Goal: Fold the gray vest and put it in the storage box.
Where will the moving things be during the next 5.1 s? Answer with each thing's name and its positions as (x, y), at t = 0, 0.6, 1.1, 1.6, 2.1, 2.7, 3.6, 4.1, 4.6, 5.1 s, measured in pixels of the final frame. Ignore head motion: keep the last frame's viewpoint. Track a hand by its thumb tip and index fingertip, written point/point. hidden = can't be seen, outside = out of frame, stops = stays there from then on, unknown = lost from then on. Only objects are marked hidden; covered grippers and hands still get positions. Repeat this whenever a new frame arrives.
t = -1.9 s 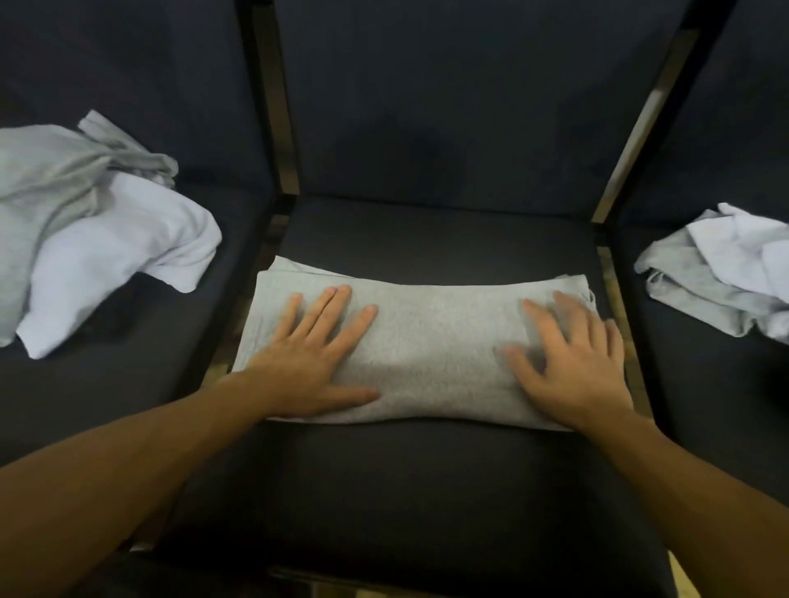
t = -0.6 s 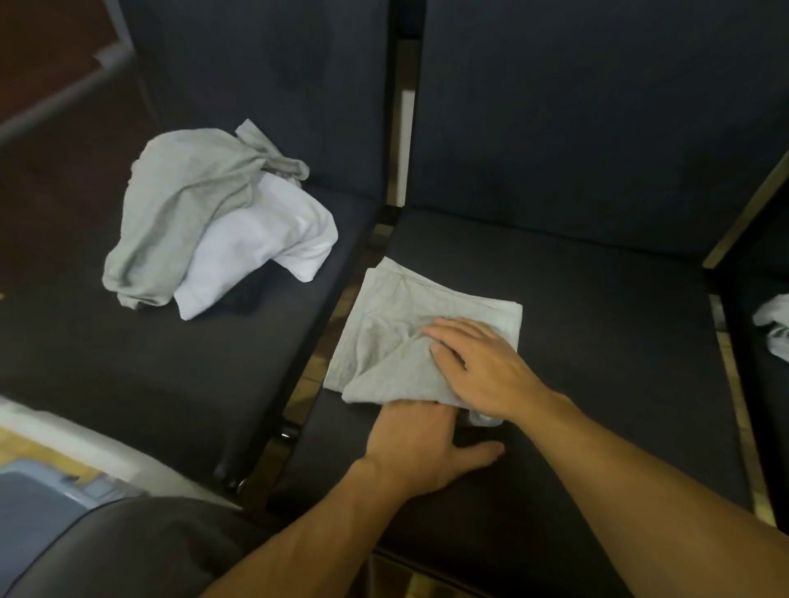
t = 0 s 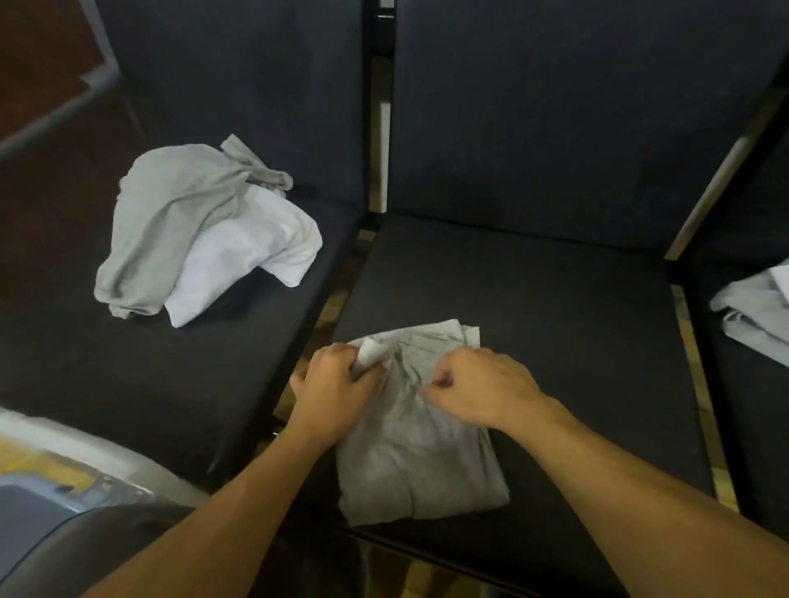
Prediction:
gray vest: (417, 425) (427, 404) (429, 400) (428, 379) (432, 395) (155, 450) outside outside outside outside
left hand: (380, 364)/(372, 377) (371, 326)/(384, 329) (368, 338)/(363, 330) (441, 424)/(414, 361) (416, 442)/(378, 343) (55, 383)/(202, 365) outside outside outside outside
right hand: (423, 382)/(441, 395) (476, 322)/(479, 324) (461, 336)/(486, 313) (454, 379)/(456, 338) (462, 378)/(493, 383) (46, 380)/outside outside outside outside outside

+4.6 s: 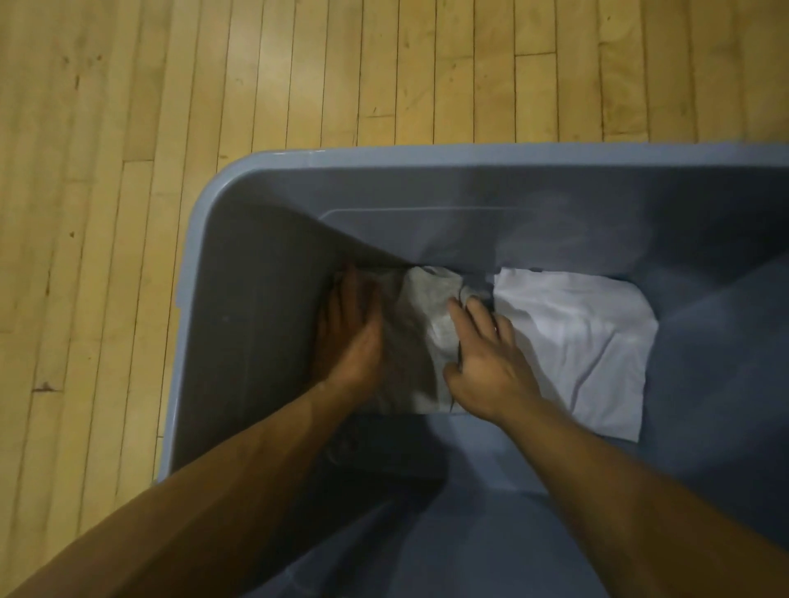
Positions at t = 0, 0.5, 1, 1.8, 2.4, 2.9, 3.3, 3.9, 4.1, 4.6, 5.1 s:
gray vest: (409, 340) (416, 361) (416, 361) hidden hidden hidden hidden hidden hidden hidden hidden
left hand: (382, 335)/(371, 276) (445, 308)/(425, 262) unknown
right hand: (450, 361)/(454, 296) (479, 354)/(487, 291) unknown

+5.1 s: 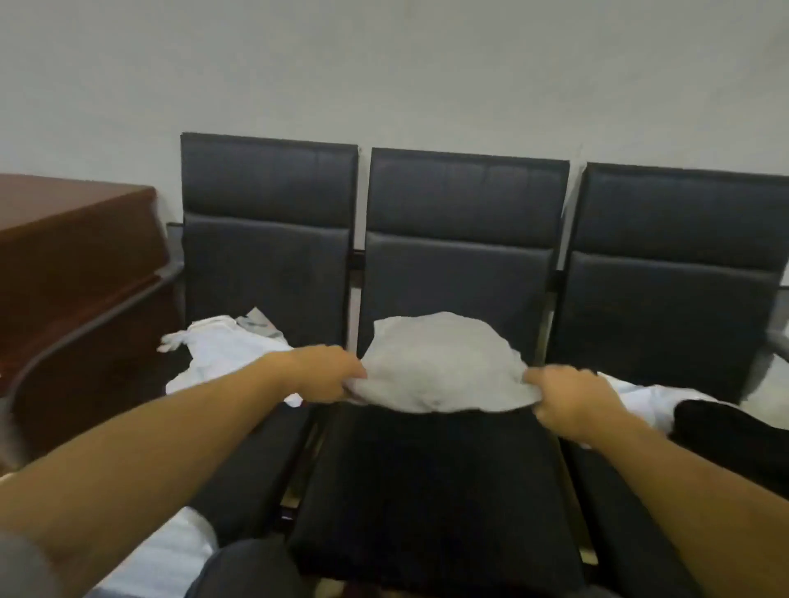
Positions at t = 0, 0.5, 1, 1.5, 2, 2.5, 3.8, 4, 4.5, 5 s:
gray vest: (441, 367) (423, 503) (413, 509) (411, 475) (418, 458) (419, 453) (425, 496) (426, 470) (429, 482) (429, 478)
left hand: (353, 399)/(349, 399) (388, 502)/(379, 463) (379, 430)/(374, 416) (389, 394)/(372, 384) (397, 358)/(398, 353) (408, 339)/(406, 341) (391, 449)/(386, 421) (388, 422)/(377, 398) (400, 437)/(395, 440) (400, 437)/(396, 438)
right hand: (539, 403)/(524, 386) (468, 516)/(459, 485) (451, 447)/(463, 448) (452, 379)/(445, 397) (464, 370)/(458, 367) (445, 362)/(454, 359) (471, 466)/(476, 441) (475, 438)/(483, 414) (460, 446)/(473, 459) (465, 445)/(470, 450)

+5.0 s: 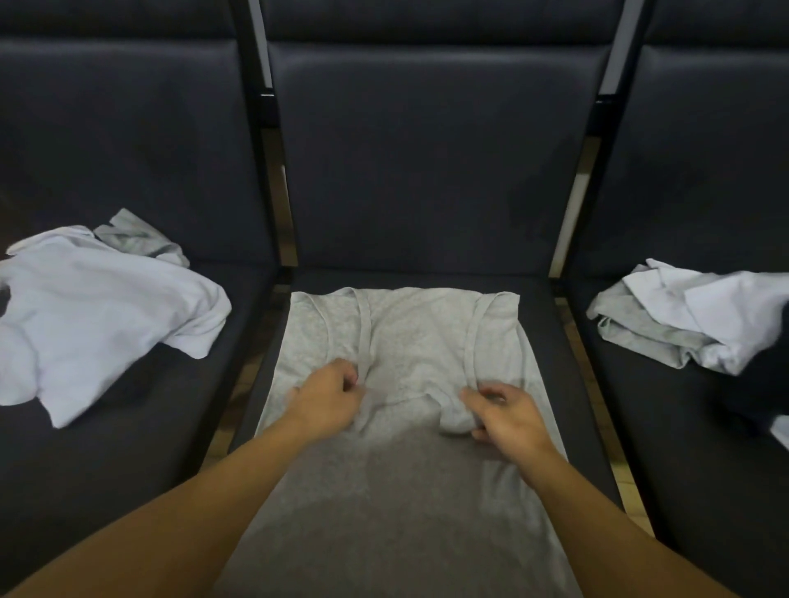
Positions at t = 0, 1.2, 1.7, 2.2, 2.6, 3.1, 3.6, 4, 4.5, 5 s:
gray vest: (407, 444) (413, 446) (431, 438) (413, 425) (412, 420) (390, 404) (410, 425) (409, 411) (414, 389) (411, 374)
left hand: (361, 386)/(354, 391) (330, 387)/(307, 344) (369, 353)/(370, 360) (366, 404)/(354, 359) (302, 400)/(318, 396) (279, 337)/(272, 342) (288, 394)/(288, 393) (290, 351)/(288, 348) (294, 327)/(289, 330) (307, 306)/(292, 308)
right hand: (460, 390)/(468, 394) (476, 398)/(500, 361) (385, 481)/(390, 421) (460, 456)/(440, 452) (404, 471)/(428, 449) (451, 398)/(449, 411) (520, 394)/(522, 400) (502, 371)/(528, 364) (553, 346)/(557, 366) (533, 328)/(549, 342)

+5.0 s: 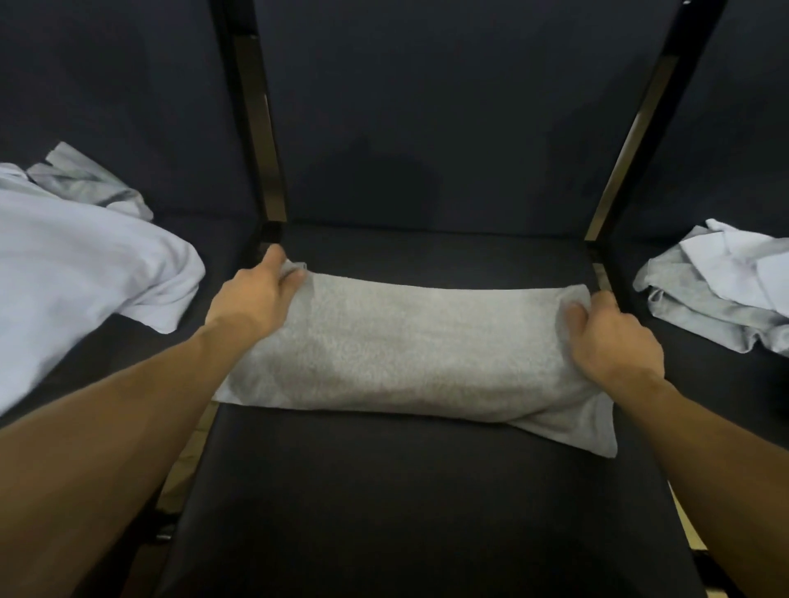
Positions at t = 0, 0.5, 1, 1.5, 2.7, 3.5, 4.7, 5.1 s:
gray vest: (425, 353) (432, 354) (446, 401) (441, 422) (407, 485) (399, 476) (385, 492) (389, 487)
left hand: (299, 269)/(281, 272) (380, 373)/(361, 312) (419, 457)/(407, 357) (602, 560)/(571, 470) (351, 445)/(374, 441) (289, 395)/(304, 403) (310, 574)/outside (359, 471)/(330, 402)
right hand: (575, 301)/(591, 317) (512, 386)/(525, 341) (513, 455)/(530, 394) (558, 488)/(543, 434) (434, 472)/(433, 399) (448, 355)/(450, 361) (339, 450)/(334, 382) (342, 451)/(332, 382)

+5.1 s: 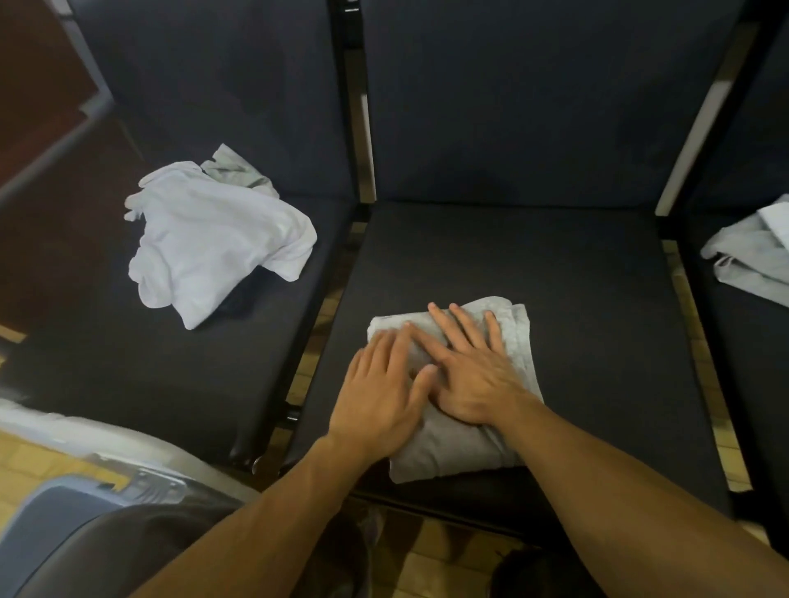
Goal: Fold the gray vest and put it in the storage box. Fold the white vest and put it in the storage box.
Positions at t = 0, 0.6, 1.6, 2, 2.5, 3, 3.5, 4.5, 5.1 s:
gray vest: (454, 392) (453, 386) outside outside outside outside outside hidden hidden
left hand: (432, 370)/(410, 329) (413, 378)/(383, 378) outside outside unknown
right hand: (418, 368)/(412, 316) (481, 368)/(533, 363) outside outside outside outside outside (235, 286)/(232, 277) (245, 286)/(241, 289)

